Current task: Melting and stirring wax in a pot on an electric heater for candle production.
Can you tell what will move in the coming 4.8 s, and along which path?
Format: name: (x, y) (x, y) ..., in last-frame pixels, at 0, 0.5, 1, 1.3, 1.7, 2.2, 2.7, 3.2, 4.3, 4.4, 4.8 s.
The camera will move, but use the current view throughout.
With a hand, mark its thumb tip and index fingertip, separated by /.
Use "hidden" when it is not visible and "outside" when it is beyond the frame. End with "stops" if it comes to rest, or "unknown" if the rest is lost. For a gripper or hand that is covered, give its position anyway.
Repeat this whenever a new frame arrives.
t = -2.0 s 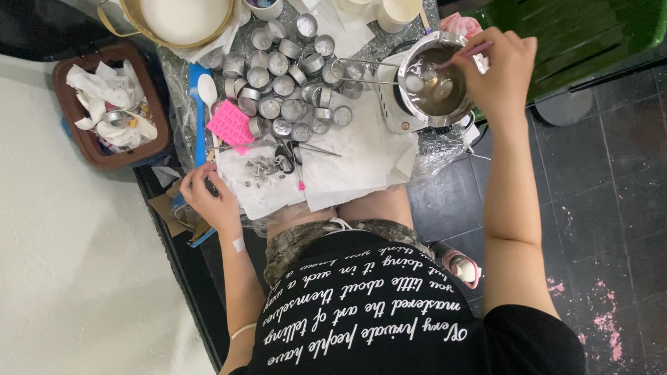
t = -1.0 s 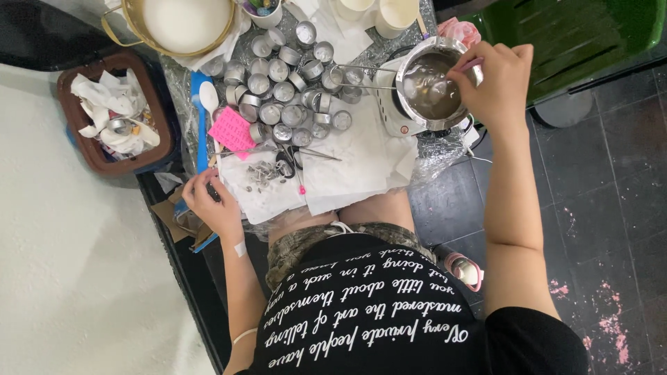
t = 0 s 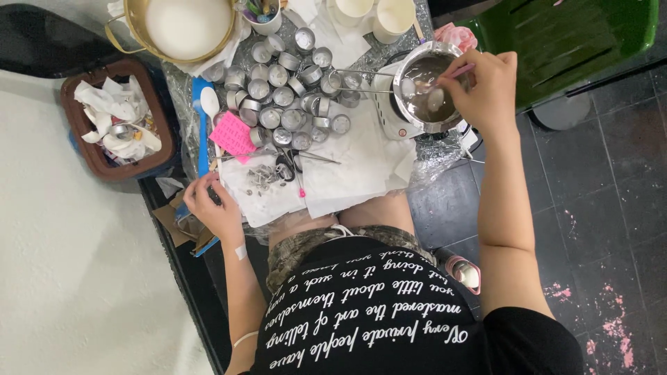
pink-handled metal stirring tool: (451, 76) (448, 76) (443, 78) (456, 59) (434, 83) (460, 67) (435, 67) (462, 85) (440, 78) (446, 69) (469, 81)
right hand: (442, 83)/(454, 81) (437, 83)/(451, 80) (429, 89)/(443, 83) (453, 64)/(462, 61) (422, 93)/(433, 86) (456, 71)/(465, 70) (430, 74)/(437, 73) (456, 90)/(464, 90) (432, 86)/(442, 85) (439, 73)/(449, 69) (464, 85)/(474, 83)

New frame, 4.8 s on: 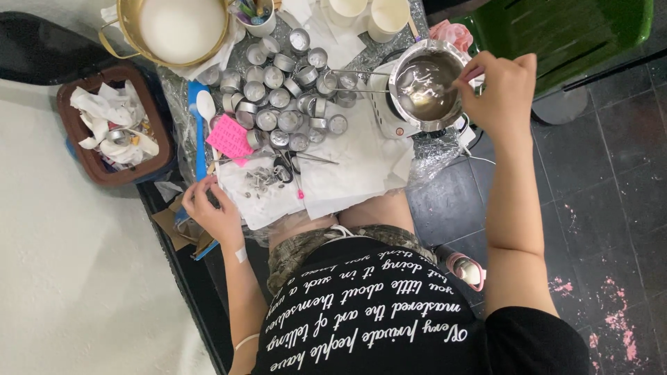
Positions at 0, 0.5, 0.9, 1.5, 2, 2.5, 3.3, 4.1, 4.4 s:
pink-handled metal stirring tool: (465, 79) (459, 64) (441, 72) (454, 77) (441, 73) (465, 67) (468, 63) (455, 71) (453, 67)
right hand: (460, 83)/(469, 82) (460, 69)/(466, 65) (430, 79)/(443, 80) (448, 84)/(457, 82) (436, 85)/(444, 77) (455, 76)/(469, 73) (464, 71)/(474, 66) (449, 76)/(459, 74) (449, 70)/(460, 69)

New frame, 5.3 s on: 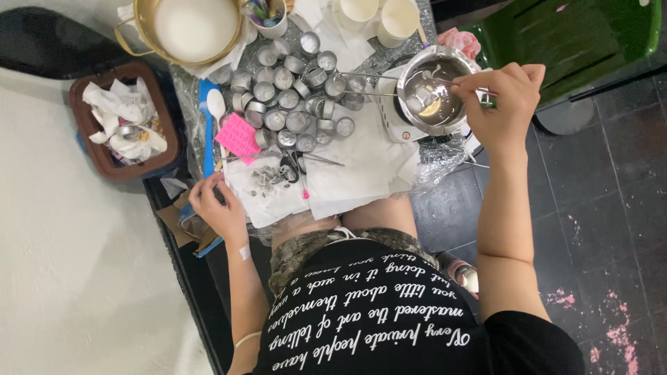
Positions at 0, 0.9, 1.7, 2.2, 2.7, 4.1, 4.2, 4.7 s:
pink-handled metal stirring tool: (459, 85) (244, 161) (259, 167) (467, 95) (459, 78) (492, 66) (495, 65) (456, 95)
right hand: (463, 82)/(465, 92) (253, 176)/(253, 172) (260, 171)/(261, 164) (458, 94)/(477, 94) (454, 85)/(464, 77) (494, 72)/(499, 74) (495, 74)/(499, 76) (436, 97)/(445, 97)

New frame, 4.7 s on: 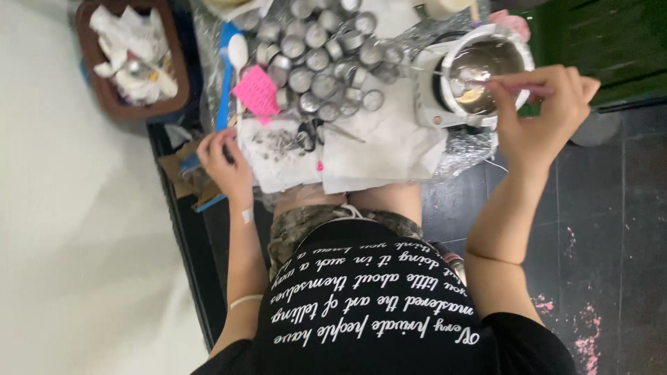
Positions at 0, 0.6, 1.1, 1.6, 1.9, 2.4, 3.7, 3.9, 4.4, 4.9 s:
pink-handled metal stirring tool: (511, 85) (309, 158) (515, 106) (502, 82) (510, 78) (541, 63) (508, 77) (509, 73) (512, 69) (530, 65)
right hand: (487, 84)/(499, 86) (300, 165)/(305, 161) (500, 94)/(518, 95) (496, 89)/(506, 85) (507, 84)/(515, 82) (538, 68)/(548, 67) (499, 86)/(511, 82) (503, 84)/(511, 79) (508, 78)/(516, 74) (524, 75)/(535, 71)

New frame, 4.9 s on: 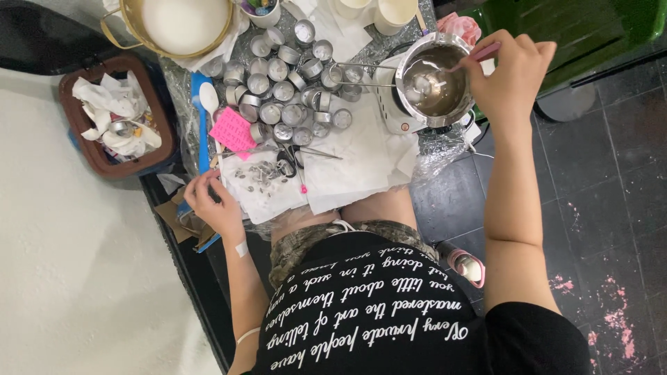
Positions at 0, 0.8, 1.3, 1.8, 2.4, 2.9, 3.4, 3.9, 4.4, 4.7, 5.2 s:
pink-handled metal stirring tool: (473, 57) (414, 117) (291, 173) (480, 91) (453, 68) (448, 75) (451, 70) (460, 62) (472, 62) stops
right hand: (471, 67)/(479, 61) (406, 116)/(417, 116) (287, 176)/(291, 168) (468, 87)/(484, 85) (445, 78)/(454, 73) (441, 84)/(449, 78) (450, 78)/(455, 71) (452, 70)/(461, 69) (470, 67)/(481, 66) (474, 68)/(483, 64) (475, 71)/(482, 68)

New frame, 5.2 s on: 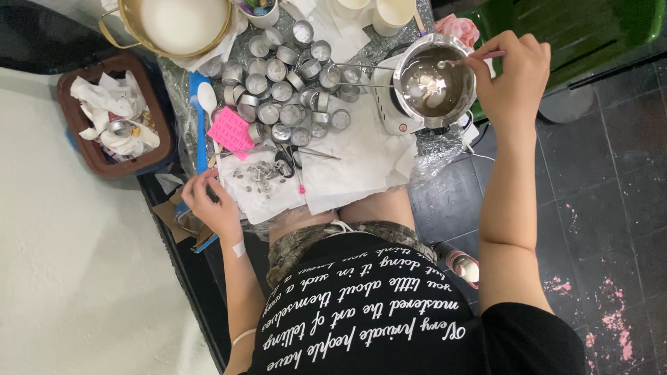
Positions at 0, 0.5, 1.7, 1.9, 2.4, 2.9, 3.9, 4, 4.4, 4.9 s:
pink-handled metal stirring tool: (475, 58) (389, 100) (454, 75) (444, 71) (446, 64) (447, 63) (481, 56) (476, 66) (299, 172) (444, 92)
right hand: (477, 66)/(485, 63) (387, 98)/(385, 103) (453, 79)/(458, 74) (446, 74)/(447, 70) (443, 69)/(450, 66) (447, 71)/(452, 66) (479, 67)/(490, 65) (467, 72)/(478, 73) (289, 178)/(290, 174) (434, 92)/(445, 88)

